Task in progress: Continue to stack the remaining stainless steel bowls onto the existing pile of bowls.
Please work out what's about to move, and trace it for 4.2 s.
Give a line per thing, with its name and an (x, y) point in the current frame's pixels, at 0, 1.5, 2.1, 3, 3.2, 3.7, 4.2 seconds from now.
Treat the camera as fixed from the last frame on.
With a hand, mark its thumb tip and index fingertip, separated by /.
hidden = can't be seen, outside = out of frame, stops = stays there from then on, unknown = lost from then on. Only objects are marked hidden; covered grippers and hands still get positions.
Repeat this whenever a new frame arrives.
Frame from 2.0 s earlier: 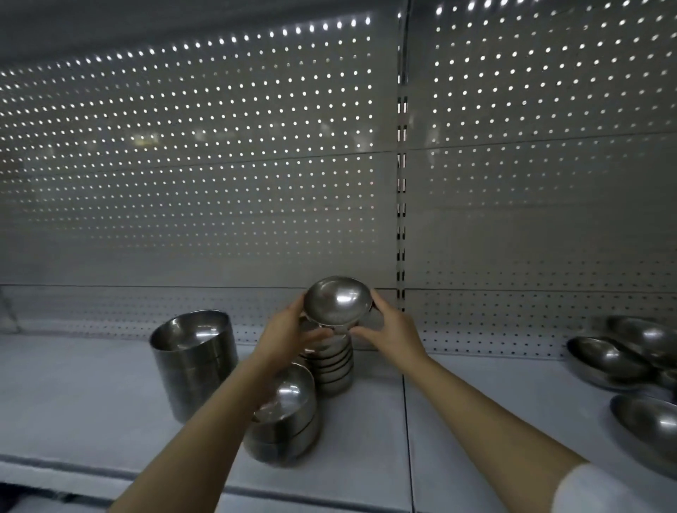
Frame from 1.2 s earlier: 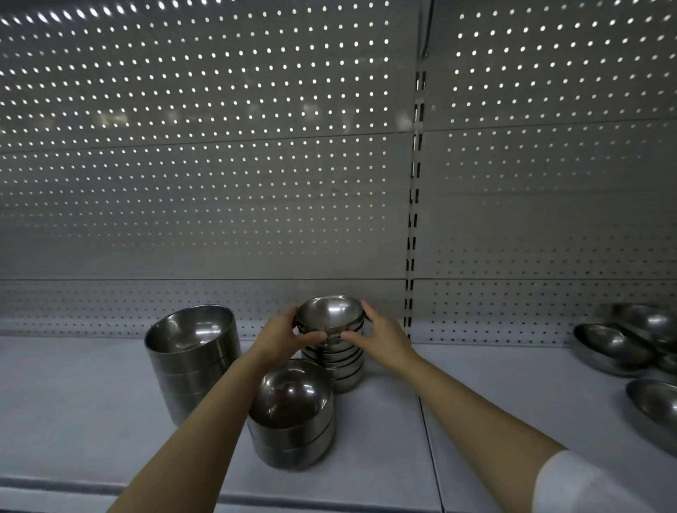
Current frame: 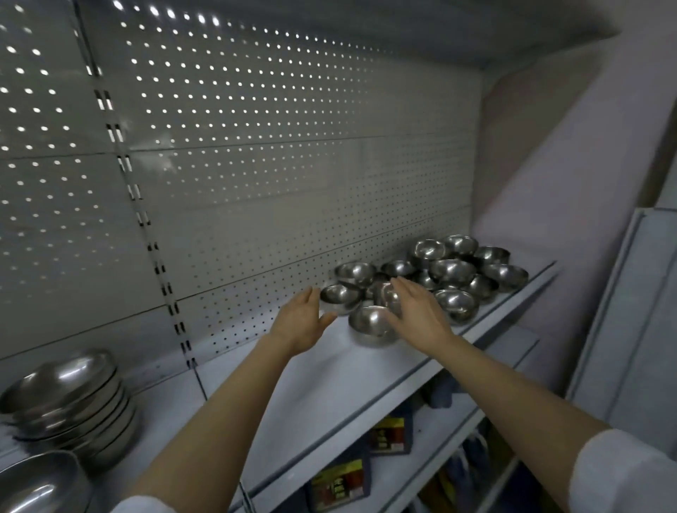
small steel bowl: (457, 305) (457, 305) (457, 305) (451, 285) (439, 278) (366, 293) (241, 374)
small steel bowl: (453, 272) (453, 272) (453, 267) (490, 262) (485, 252) (400, 259) (287, 322)
left hand: (335, 307)/(316, 283) (414, 278)/(397, 264) (431, 283)/(420, 282) (423, 276)/(424, 278) (416, 264)/(420, 267) (338, 285)/(338, 278) (188, 379)/(200, 361)
right hand: (380, 308)/(394, 276) (465, 267)/(478, 266) (475, 268)/(469, 272) (516, 265)/(512, 251) (512, 261)/(504, 249) (428, 256)/(419, 253) (317, 311)/(308, 307)

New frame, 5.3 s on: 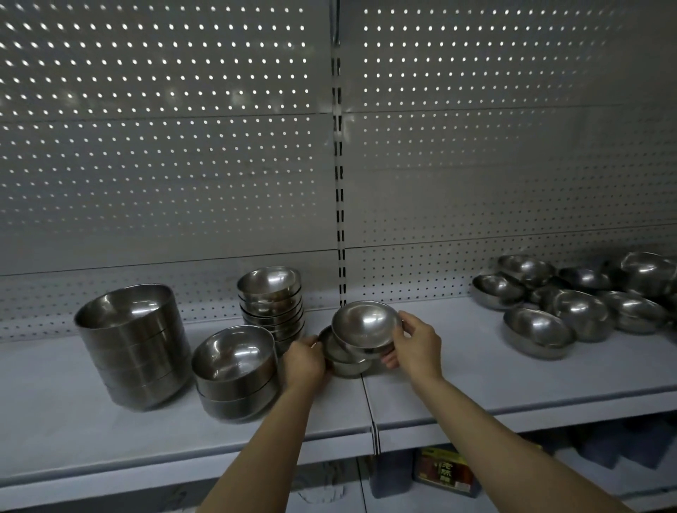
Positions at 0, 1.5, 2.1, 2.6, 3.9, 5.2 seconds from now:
small steel bowl: (344, 356) (363, 356) stops
small steel bowl: (366, 327) (346, 342) stops
small steel bowl: (537, 331) (537, 331) (537, 331) (537, 331) (484, 281) (348, 322)
small steel bowl: (526, 270) (526, 270) (526, 270) (526, 270) (523, 264) (378, 286)
left hand: (317, 345)/(329, 348) (414, 314)/(393, 282) (510, 307)/(488, 275) (525, 306)/(508, 290) (461, 271)/(459, 259) (313, 311)/(312, 301)
right hand: (397, 320)/(388, 314) (469, 331)/(485, 309) (580, 325)/(595, 304) (581, 300)/(596, 281) (548, 264)/(544, 263) (412, 280)/(406, 271)

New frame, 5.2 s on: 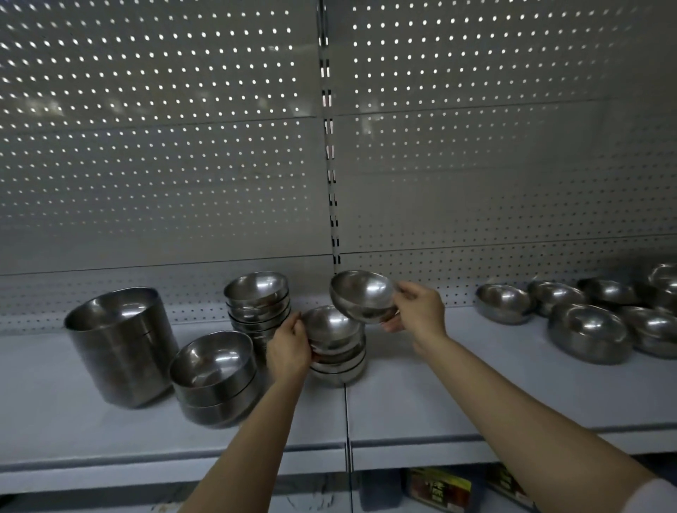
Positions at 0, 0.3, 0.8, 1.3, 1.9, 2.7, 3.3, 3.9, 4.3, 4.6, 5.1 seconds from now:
small steel bowl: (332, 331) (333, 342) (335, 356) stops
small steel bowl: (364, 295) (344, 307) (330, 329) stops
small steel bowl: (504, 303) (504, 303) (504, 303) (504, 303) (504, 303) (504, 303) (504, 303) (502, 299) (494, 294) (467, 280) (362, 290)
left hand: (295, 319)/(297, 308) (300, 326)/(304, 316) (322, 337)/(302, 313) (329, 362)/(302, 319) (332, 352)/(312, 317) (434, 329)/(406, 275) (485, 320)/(456, 280) (503, 318)/(486, 291) (494, 310)/(479, 286) (467, 298)/(449, 269) (366, 312)/(341, 277)
right hand: (396, 291)/(389, 282) (376, 301)/(366, 295) (362, 316)/(355, 313) (346, 326)/(358, 309) (349, 332)/(353, 317) (471, 326)/(495, 301) (505, 319)/(528, 302) (497, 311)/(527, 296) (488, 310)/(521, 293) (466, 295)/(495, 276) (366, 312)/(383, 288)

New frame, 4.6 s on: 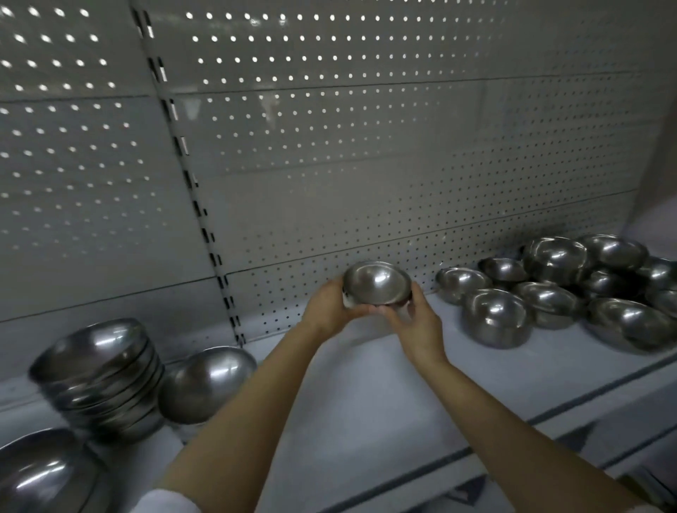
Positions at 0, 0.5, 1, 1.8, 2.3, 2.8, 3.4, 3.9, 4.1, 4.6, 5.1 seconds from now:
small steel bowl: (226, 451) (226, 451) (226, 451) (218, 455) (221, 442) (216, 447) (217, 450) (214, 456) (216, 450) (212, 433) (208, 415)
small steel bowl: (224, 437) (224, 437) (224, 437) (216, 438) (219, 425) (216, 430) (216, 433) (214, 438) (215, 434) (211, 418) (208, 401)
small steel bowl: (225, 418) (225, 418) (225, 418) (216, 420) (220, 410) (215, 413) (214, 417) (213, 420) (212, 419) (208, 406) (205, 389)
small steel bowl: (205, 385) (205, 385) (205, 385) (215, 402) (217, 393) (214, 397) (211, 401) (210, 403) (208, 405) (204, 392) (201, 377)
small steel bowl: (377, 286) (235, 339) (197, 386) (201, 379) (206, 368) (204, 369) (202, 373) (204, 371) (202, 373) (198, 361) (199, 346)
left hand: (378, 308)/(356, 275) (248, 365)/(213, 318) (212, 411)/(180, 369) (223, 444)/(184, 388) (228, 429)/(196, 380) (221, 423)/(182, 373) (226, 428)/(187, 379) (217, 425)/(189, 378) (219, 433)/(181, 379) (220, 417)/(179, 365) (221, 392)/(178, 353)
right hand: (377, 305)/(404, 276) (244, 369)/(269, 327) (219, 404)/(245, 345) (219, 439)/(252, 374) (229, 430)/(253, 369) (220, 421)/(248, 355) (227, 425)/(252, 352) (222, 419)/(246, 362) (230, 421)/(252, 354) (230, 407)/(251, 345) (229, 388)/(249, 334)

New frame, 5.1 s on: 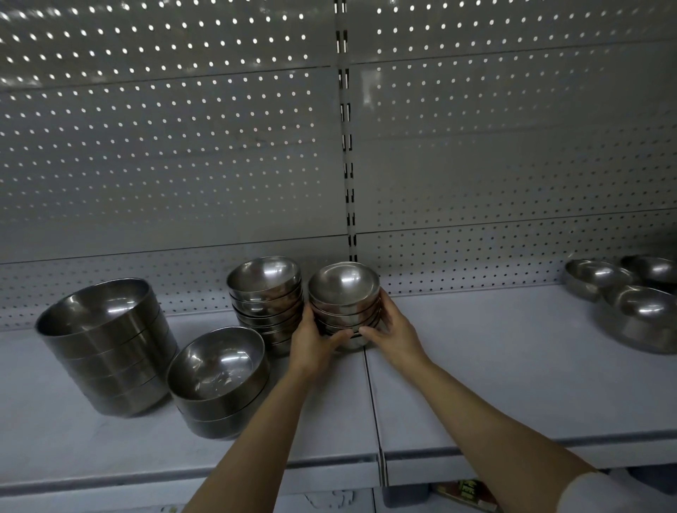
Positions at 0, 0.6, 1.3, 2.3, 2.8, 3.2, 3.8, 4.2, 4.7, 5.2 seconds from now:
deep straight-sided steel bowl: (641, 317) (641, 317) (641, 317) (641, 317) (643, 318) (630, 290) (606, 282) (599, 308) (503, 365) (276, 333)
deep straight-sided steel bowl: hidden hidden outside outside outside outside outside outside (626, 328) (424, 331)
left hand: (354, 331)/(317, 293) (349, 330)/(320, 307) (525, 321)/(498, 271) (642, 320)/(620, 292) (612, 296)/(609, 302) (602, 267)/(611, 250) (577, 269)/(570, 248) (572, 295)/(554, 268) (467, 363)/(446, 319) (223, 342)/(215, 303)
right hand: (359, 330)/(376, 288) (366, 328)/(388, 292) (591, 348)/(618, 303) outside outside outside outside outside (655, 327)/(663, 297) (462, 325)/(470, 288)

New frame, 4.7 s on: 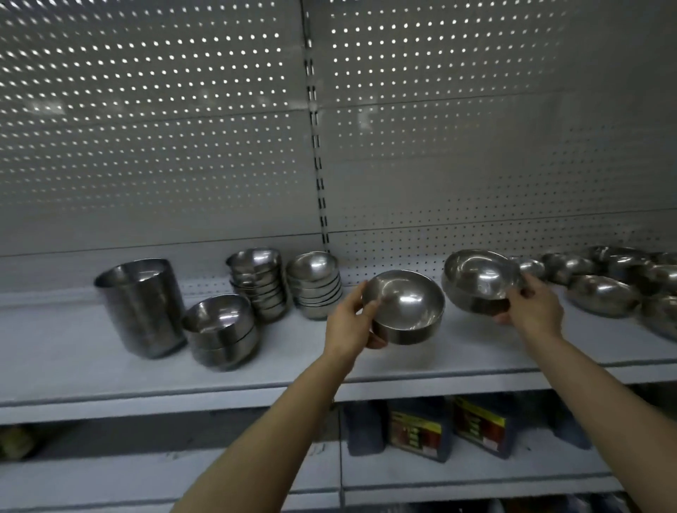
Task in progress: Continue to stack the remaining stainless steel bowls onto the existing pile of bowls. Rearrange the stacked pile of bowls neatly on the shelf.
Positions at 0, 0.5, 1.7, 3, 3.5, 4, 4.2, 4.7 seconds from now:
deep straight-sided steel bowl: (403, 307) (250, 284) (209, 307) (190, 318) stops
deep straight-sided steel bowl: (481, 281) (356, 277) (241, 267) (192, 285) (188, 284) (180, 285) stops
left hand: (376, 302)/(368, 278) (220, 285)/(216, 264) (181, 302)/(183, 286) (189, 311)/(184, 277) (190, 308)/(179, 276) (198, 286)/(180, 240) (242, 273)/(233, 231) (416, 294)/(414, 251)
right hand: (509, 285)/(519, 266) (379, 282)/(388, 259) (268, 269)/(278, 251) (221, 277)/(243, 269) (218, 274)/(239, 268) (247, 284)/(273, 265) (296, 286)/(314, 267) (483, 325)/(520, 297)

